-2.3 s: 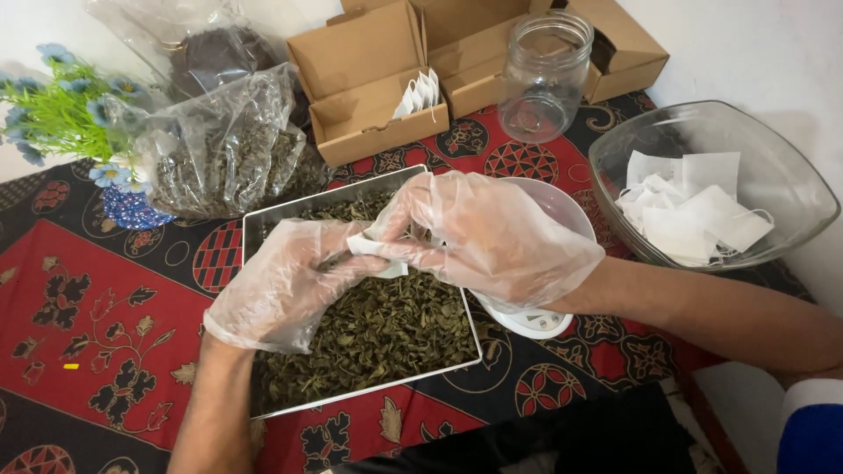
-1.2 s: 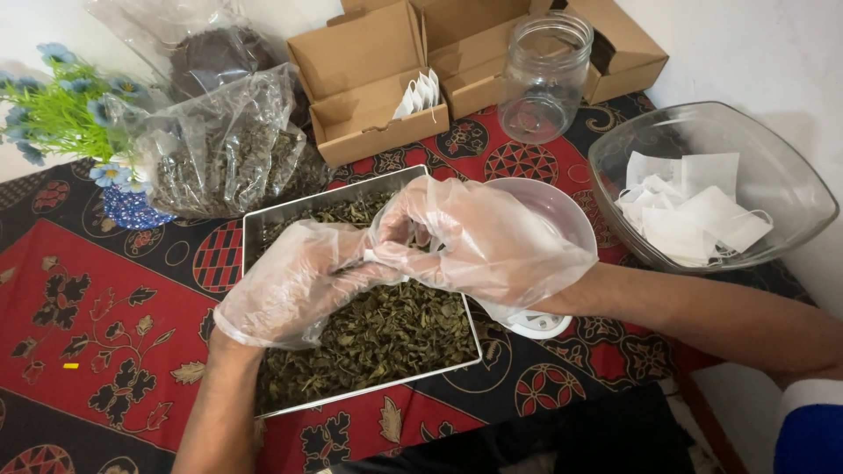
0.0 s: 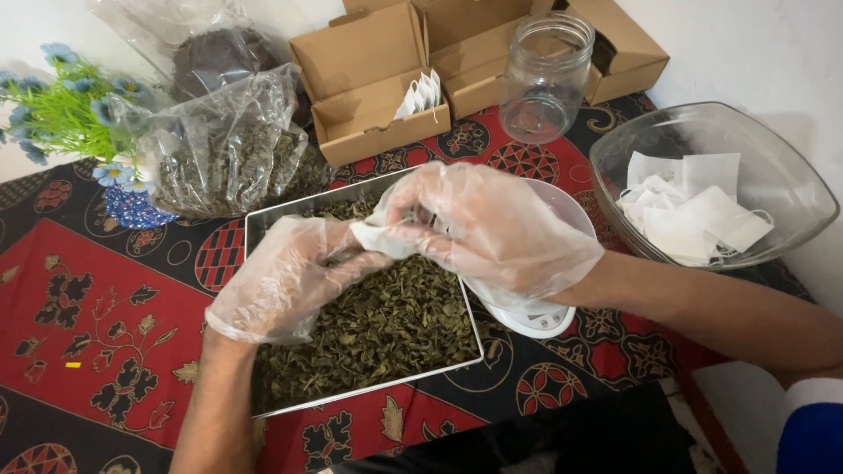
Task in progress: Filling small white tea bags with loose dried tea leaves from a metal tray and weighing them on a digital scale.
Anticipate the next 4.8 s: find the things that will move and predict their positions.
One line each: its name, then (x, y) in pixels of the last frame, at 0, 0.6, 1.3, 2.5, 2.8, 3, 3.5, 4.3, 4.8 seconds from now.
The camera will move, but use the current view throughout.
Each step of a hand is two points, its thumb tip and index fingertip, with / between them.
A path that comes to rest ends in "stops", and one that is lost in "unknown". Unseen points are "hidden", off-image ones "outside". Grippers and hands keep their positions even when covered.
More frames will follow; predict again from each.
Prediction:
white filled tea bag: (381, 238) (521, 236) (516, 254) (516, 254) (516, 254) (516, 254) (519, 253) (484, 237) (372, 246)
left hand: (386, 258)/(385, 254) (354, 224)/(354, 215) (348, 220)/(350, 213) (345, 222)/(346, 213) (344, 221)/(345, 213) (344, 221)/(345, 214) (342, 220)/(344, 214) (366, 254)/(372, 223) (382, 264)/(387, 242)
right hand: (413, 226)/(395, 222) (527, 207)/(511, 211) (520, 179)/(511, 168) (526, 186)/(508, 170) (513, 180)/(504, 175) (515, 179)/(504, 178) (542, 182)/(486, 208) (513, 229)/(492, 229) (412, 243)/(363, 227)

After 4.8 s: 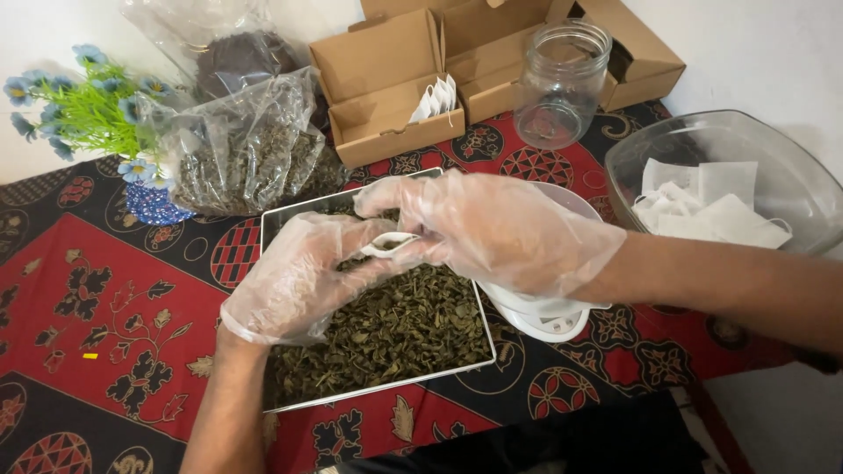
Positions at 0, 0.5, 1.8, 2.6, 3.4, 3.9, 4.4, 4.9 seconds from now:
white filled tea bag: (390, 244) (393, 243) (427, 103) (428, 101) (428, 102) (431, 100) (424, 102) (417, 104)
left hand: (400, 261)/(406, 240) (411, 248)/(417, 242) (387, 121)/(406, 113) (420, 125)/(425, 107) (421, 120)/(422, 114) (421, 119)/(426, 114) (424, 115)/(418, 114) (411, 106)/(406, 114)
right hand: (430, 241)/(384, 224) (436, 227)/(414, 224) (517, 119)/(503, 107) (517, 127)/(500, 120) (516, 126)/(501, 121) (537, 118)/(503, 121) (515, 125)/(501, 118) (521, 126)/(504, 116)

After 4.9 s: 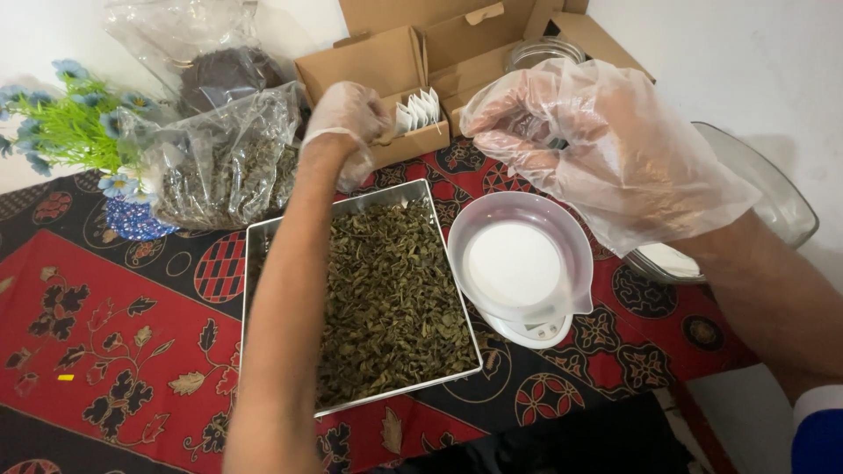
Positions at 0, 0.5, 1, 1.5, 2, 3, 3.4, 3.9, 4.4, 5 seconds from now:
white drawstring tea bag: hidden hidden hidden hidden hidden (505, 145) (420, 194) (401, 192) (391, 210) (382, 207)
left hand: (393, 120)/(387, 128) (282, 148)/(276, 182) (254, 223)/(262, 227) (262, 233)/(265, 233) (274, 240)/(276, 233) (344, 219)/(339, 167) (397, 185)/(393, 181) (397, 208)/(393, 193) (383, 215)/(379, 211) (376, 207)/(370, 214)
right hand: (492, 140)/(475, 131) (558, 107)/(550, 119) (646, 176)/(633, 159) (629, 182)/(635, 181) (662, 196)/(677, 203) (530, 135)/(512, 116) (435, 182)/(403, 161) (437, 193)/(424, 174) (447, 190)/(426, 168) (452, 158)/(463, 203)

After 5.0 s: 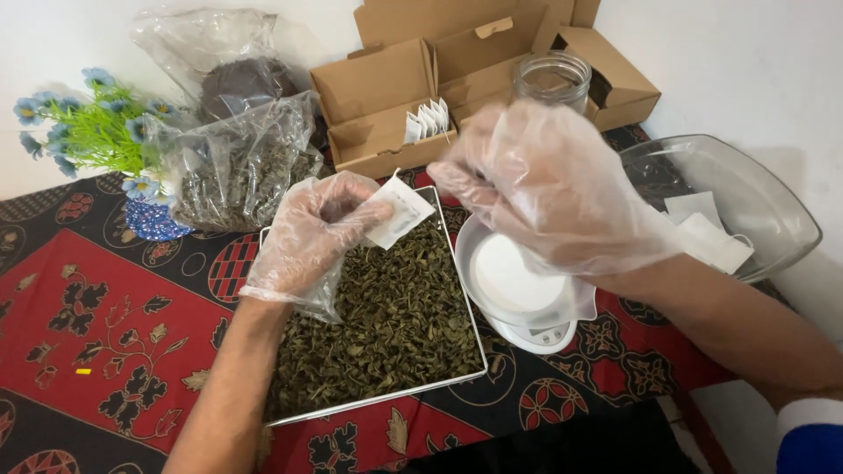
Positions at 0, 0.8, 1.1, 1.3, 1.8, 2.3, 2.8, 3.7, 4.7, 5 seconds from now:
white drawstring tea bag: (396, 212) (397, 222) (391, 228) (391, 230) (390, 231) (390, 231) (387, 229) (384, 232) (394, 239) (391, 235)
left hand: (391, 211)/(385, 218) (400, 229)/(399, 223) (400, 230)/(395, 223) (404, 231)/(401, 230) (404, 239)/(395, 236) (399, 229)/(387, 235) (395, 241)/(387, 236) (400, 234)/(388, 235) (408, 240)/(395, 238) (407, 240)/(394, 238)
right hand: (464, 166)/(474, 209) (444, 222)/(412, 200) (430, 227)/(408, 217) (431, 236)/(410, 224) (438, 239)/(408, 223) (458, 234)/(446, 230) (439, 239)/(412, 223) (447, 243)/(408, 225) (422, 234)/(459, 246) (433, 234)/(447, 243)

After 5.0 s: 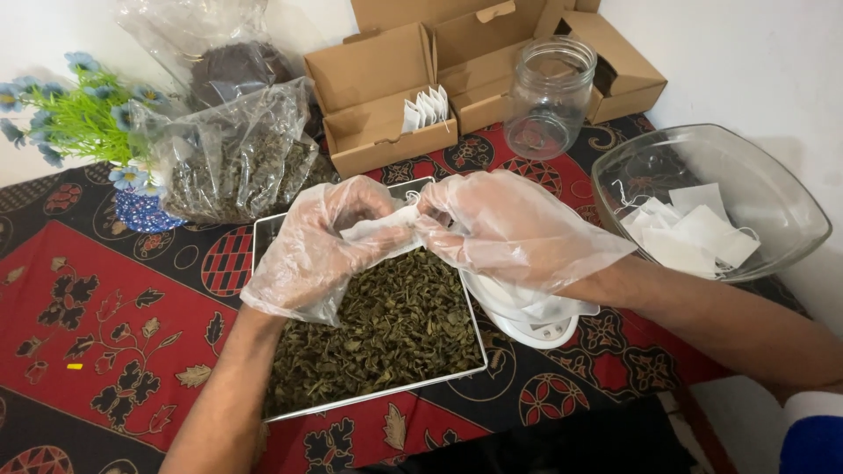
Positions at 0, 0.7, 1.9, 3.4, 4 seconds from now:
white drawstring tea bag: (387, 229) (385, 221) (397, 225) (396, 204) (409, 215)
left hand: (404, 234)/(391, 232) (394, 224)/(383, 222) (396, 218)/(385, 214) (376, 204)/(370, 208) (389, 225)/(385, 226)
right hand: (431, 228)/(447, 237) (426, 219)/(411, 228) (430, 207)/(407, 203) (420, 237)/(407, 209) (444, 195)/(421, 178)

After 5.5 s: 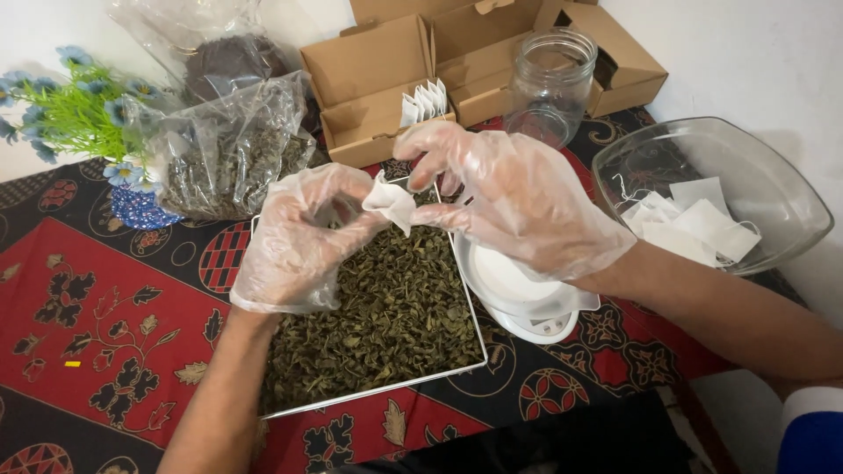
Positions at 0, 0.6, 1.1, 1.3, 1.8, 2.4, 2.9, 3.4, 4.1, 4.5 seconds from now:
white drawstring tea bag: (391, 205) (392, 210) (399, 205) (396, 219) (397, 228) (397, 227) (398, 231) (403, 235) (389, 231) (390, 232)
pinch of dried tea leaves: hidden hidden hidden hidden hidden (360, 234) (374, 228) (392, 220) (385, 228) (387, 229)
left hand: (388, 213)/(384, 205) (394, 218)/(387, 214) (368, 229)/(369, 232) (360, 266)/(366, 256) (369, 271)/(371, 267) (358, 235)/(367, 232) (352, 211)/(366, 207) (368, 224)/(378, 216) (347, 273)/(363, 279) (360, 289)/(363, 278)
right hand: (420, 210)/(405, 165) (423, 216)/(405, 202) (427, 208)/(419, 202) (422, 220)/(414, 214) (427, 226)/(412, 217) (427, 227)/(413, 221) (424, 230)/(414, 221) (424, 232)/(413, 227) (437, 234)/(408, 221) (428, 234)/(408, 222)

